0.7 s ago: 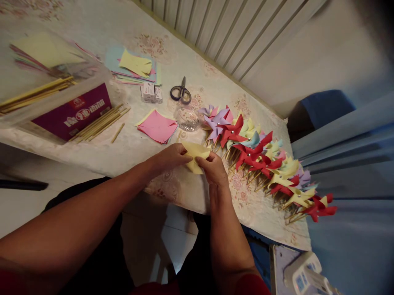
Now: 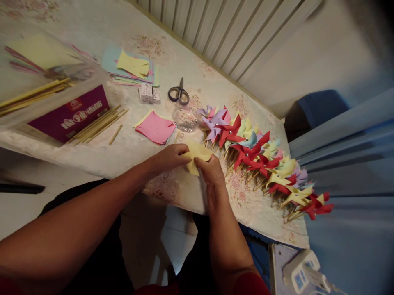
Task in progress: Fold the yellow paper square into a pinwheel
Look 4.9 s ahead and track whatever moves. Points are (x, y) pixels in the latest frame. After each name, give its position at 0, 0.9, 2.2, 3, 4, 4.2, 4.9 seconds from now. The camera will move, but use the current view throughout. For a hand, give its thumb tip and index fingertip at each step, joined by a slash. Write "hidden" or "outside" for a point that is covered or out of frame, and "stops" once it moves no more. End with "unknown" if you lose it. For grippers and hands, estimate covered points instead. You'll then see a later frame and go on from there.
yellow paper square: (196, 155) (205, 147) (196, 148) (190, 148) (190, 152) stops
left hand: (192, 160)/(192, 160) (197, 156)/(196, 156) (196, 153)/(195, 156) (190, 151)/(188, 150) (189, 157)/(190, 156) stops
right hand: (194, 158)/(193, 154) (203, 150)/(202, 146) (194, 153)/(192, 149) (207, 154)/(202, 147) (198, 154)/(193, 156) (196, 154)/(192, 157) (194, 155)/(194, 158)

